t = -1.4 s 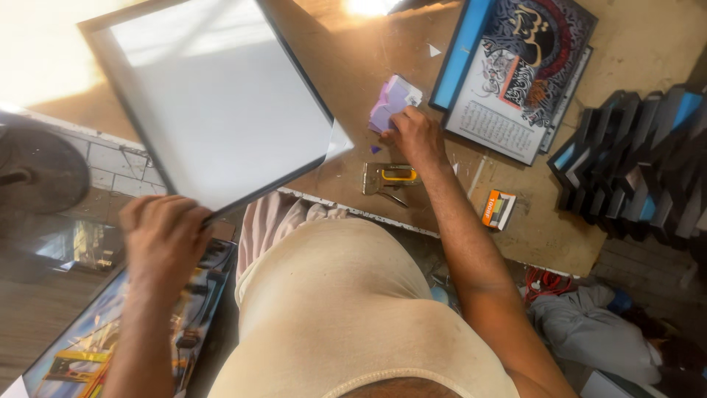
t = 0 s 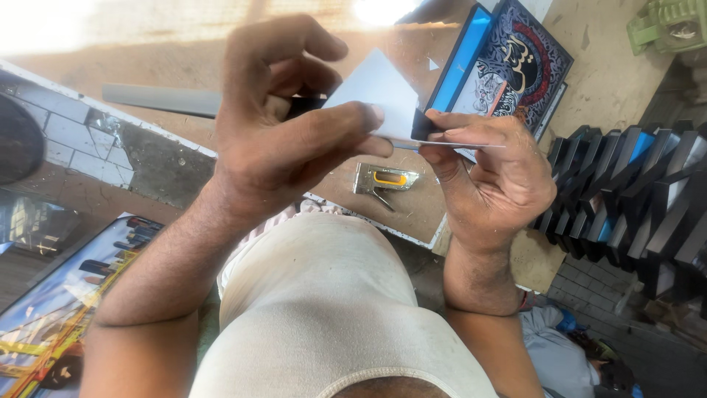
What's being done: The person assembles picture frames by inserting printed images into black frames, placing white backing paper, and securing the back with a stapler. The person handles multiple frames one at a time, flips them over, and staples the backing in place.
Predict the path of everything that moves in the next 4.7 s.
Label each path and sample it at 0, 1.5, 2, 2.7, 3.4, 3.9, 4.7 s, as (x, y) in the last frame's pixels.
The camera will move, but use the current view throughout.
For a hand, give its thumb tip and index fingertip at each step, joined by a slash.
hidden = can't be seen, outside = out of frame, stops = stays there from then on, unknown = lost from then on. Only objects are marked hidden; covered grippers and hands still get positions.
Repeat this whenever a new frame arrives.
black frame with seaside picture: (260, 108) (225, 60) (219, 63) (243, 70) (288, 135) (286, 89) (312, 127)
metal staple gun with yellow grip: (387, 180) (369, 179) (348, 156) (412, 169) (417, 178) stops
white paper corner protector: hidden (325, 12) (323, 12) (337, 24) hidden hidden hidden
white paper corner protector: (384, 99) (331, 138) (330, 142) (337, 147) (435, 132) hidden hidden
white paper corner protector: hidden hidden hidden hidden (418, 118) (445, 137) (368, 140)
left hand: (385, 149)/(365, 109) (328, 153)/(325, 142) (328, 159)/(319, 147) (244, 167)/(238, 142) (217, 159)/(218, 151) (371, 165)/(380, 65) (352, 160)/(342, 144)
right hand: (425, 146)/(454, 129) (358, 190)/(366, 190) (330, 168)/(348, 179) (362, 177)/(384, 182) (426, 120)/(426, 118) (467, 166)/(485, 147) (397, 178)/(416, 146)

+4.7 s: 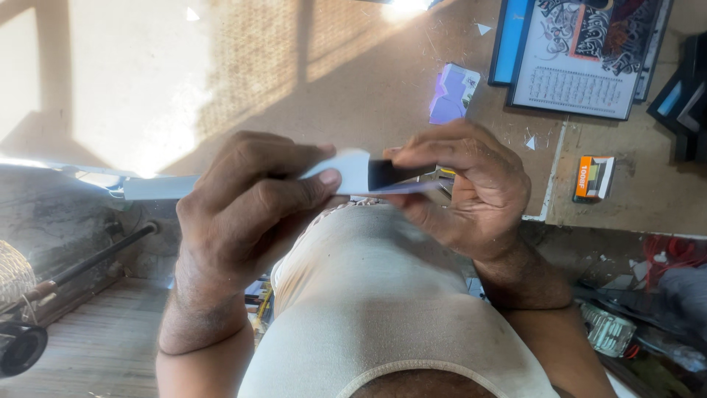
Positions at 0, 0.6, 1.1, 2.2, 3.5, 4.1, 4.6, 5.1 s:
black frame with seaside picture: (298, 182) (279, 182) (271, 128) (266, 119) (295, 204) (274, 177) (256, 210) (261, 195)
metal staple gun with yellow grip: (444, 177) (444, 177) (447, 167) (382, 174) hidden (389, 214) (407, 189) (416, 178)
white paper corner protector: hidden hidden (312, 27) hidden hidden (129, 193) (123, 213) (145, 187)
white paper corner protector: (353, 175) (363, 213) (356, 177) (364, 163) (441, 184) hidden hidden hidden
white paper corner protector: hidden hidden hidden hidden (489, 76) (419, 182) (395, 216) (389, 220)
left hand: (343, 198)/(326, 190) (357, 224)/(368, 184) (351, 197)/(345, 182) (369, 177)/(360, 170) (321, 226)/(305, 197) (385, 203)/(351, 133) (373, 244)/(350, 228) (369, 242)/(373, 191)
right hand: (396, 197)/(405, 162) (368, 165)/(372, 192) (427, 191)/(441, 165) (375, 179)/(393, 180) (515, 78)/(516, 74) (437, 187)/(465, 159) (428, 229)/(449, 188) (387, 157)/(391, 178)

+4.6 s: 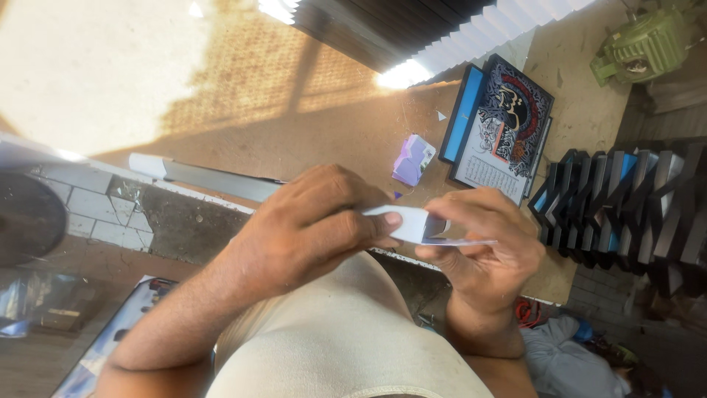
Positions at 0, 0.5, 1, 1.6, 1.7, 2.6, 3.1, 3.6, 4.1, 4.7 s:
black frame with seaside picture: (282, 197) (272, 188) (244, 156) (228, 147) (228, 149) (230, 146) (233, 146) (307, 194) outside outside
metal staple gun with yellow grip: (384, 215) (374, 214) (367, 212) (354, 212) (345, 210) (339, 200) (379, 214) (394, 220) (410, 227) (410, 227)
white paper corner protector: hidden hidden (120, 195) (167, 222) (168, 225) (167, 219) (159, 217) (145, 142) hidden hidden
white paper corner protector: (147, 165) (161, 148) (171, 100) (131, 101) (134, 105) (132, 98) (131, 93) (144, 55) outside outside
white paper corner protector: hidden hidden (337, 109) (301, 85) (304, 89) (304, 83) (305, 82) (382, 109) (600, 185) (643, 20)
white paper corner protector: (409, 223) (381, 233) (351, 188) (327, 188) (327, 191) (327, 186) (323, 185) (377, 207) hidden hidden
left hand: (391, 242)/(384, 223) (368, 247)/(382, 204) (345, 205)/(346, 189) (327, 204)/(318, 195) (329, 204)/(318, 196) (329, 208)/(321, 198) (291, 202)/(284, 196) (331, 206)/(317, 176) outside outside
right hand: (428, 239)/(443, 212) (387, 182)/(379, 202) (353, 226)/(367, 204) (349, 219)/(365, 223) (340, 215)/(357, 218) (331, 208)/(347, 214) (363, 225)/(382, 215) (374, 233)/(390, 211) (695, 100)/(689, 49) outside

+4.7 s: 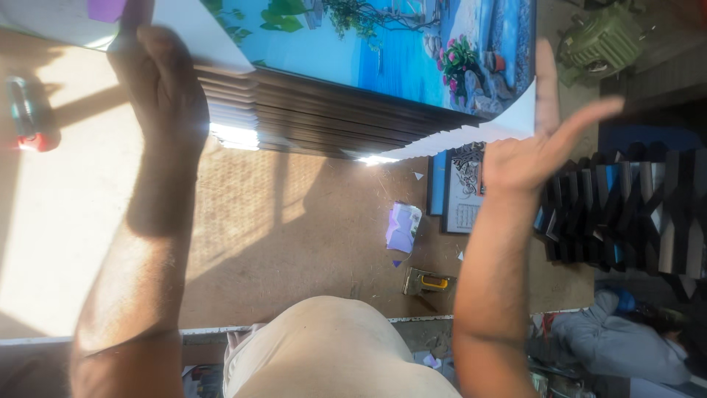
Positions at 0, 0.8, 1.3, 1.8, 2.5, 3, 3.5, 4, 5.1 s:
black frame with calligraphy print: (470, 188) (470, 188) (497, 199) (492, 232) (377, 286) (254, 313) (233, 300) (232, 271) (205, 299)
left hand: (155, 8)/(182, 30) (189, 262)/(192, 261) (328, 275)/(327, 269) (469, 257)/(452, 243) (174, 342)/(223, 276) outside/(116, 284) outside/(103, 269) outside/(59, 255) (323, 300)/(325, 281)
right hand: (608, 116)/(534, 51) (463, 214)/(472, 214) (513, 232)/(492, 233) (470, 321)/(457, 301) (517, 298)/(446, 253) (433, 308)/(370, 250) (401, 321)/(367, 255) (337, 309)/(362, 260) (375, 254)/(375, 250)

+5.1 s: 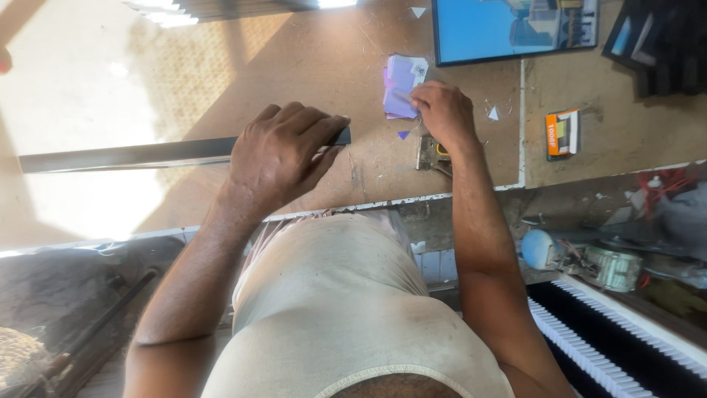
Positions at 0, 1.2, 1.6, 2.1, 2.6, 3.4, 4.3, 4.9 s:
black frame with calligraphy print: (188, 153) (222, 132) (217, 152) (239, 153) (239, 147) (243, 156) (242, 151) (205, 246)
metal staple gun with yellow grip: (433, 154) (433, 154) (433, 154) (458, 152) (441, 165) (361, 172) (364, 201) (364, 201)
white paper corner protector: (404, 99) (350, 109) (337, 139) (349, 154) (353, 154) (357, 159) (362, 150) (334, 206)
white paper corner protector: hidden hidden hidden hidden hidden hidden (416, 98) (411, 66)
left hand: (341, 147)/(338, 126) (340, 122)/(327, 112) (341, 149)/(335, 115) (342, 182)/(341, 161) (352, 171)/(348, 161) (360, 175)/(349, 169) (223, 247)/(225, 242) (255, 241)/(221, 208)
right hand: (413, 97)/(413, 92) (362, 131)/(369, 108) (337, 117)/(335, 137) (418, 173)/(436, 145) (433, 180)/(445, 168) (369, 181)/(390, 180) (419, 111)/(426, 93) (453, 98)/(455, 90)

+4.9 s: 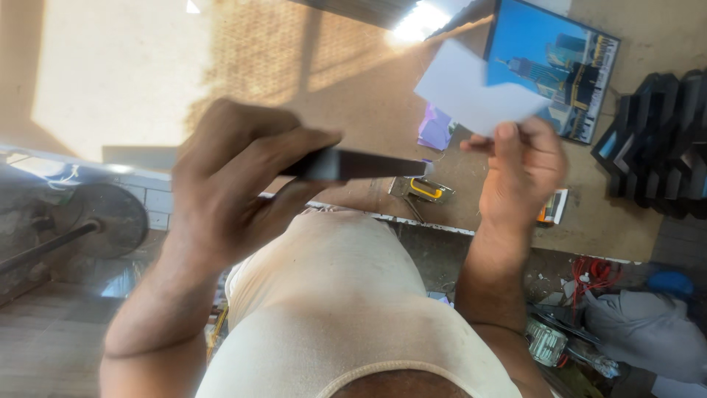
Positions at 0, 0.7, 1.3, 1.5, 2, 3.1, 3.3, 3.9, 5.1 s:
black frame with calligraphy print: (287, 166) (275, 147) (274, 165) (251, 159) (234, 140) (253, 161) (254, 157) (229, 171) (236, 180)
metal staple gun with yellow grip: (421, 190) (421, 190) (398, 185) (393, 184) (384, 181) (336, 179) (361, 177) (363, 195) (363, 195)
white paper corner protector: (475, 94) (353, 151) (365, 184) (318, 154) (337, 174) (340, 172) (341, 176) (372, 156) hidden
white paper corner protector: hidden hidden hidden hidden hidden hidden hidden (409, 128) (323, 156)
left hand: (332, 179)/(322, 135) (364, 168)/(347, 139) (350, 205)/(347, 155) (293, 163)/(291, 137) (342, 187)/(334, 181) (343, 191)/(337, 184) (304, 218)/(296, 201) (209, 253)/(202, 249) (327, 185)/(305, 173)
right hand: (501, 130)/(503, 126) (401, 173)/(426, 151) (360, 152)/(360, 174) (350, 122)/(358, 136) (380, 206)/(390, 188) (349, 194)/(371, 193) (370, 195)/(394, 190) (416, 129)/(415, 126) (393, 175)/(413, 156)

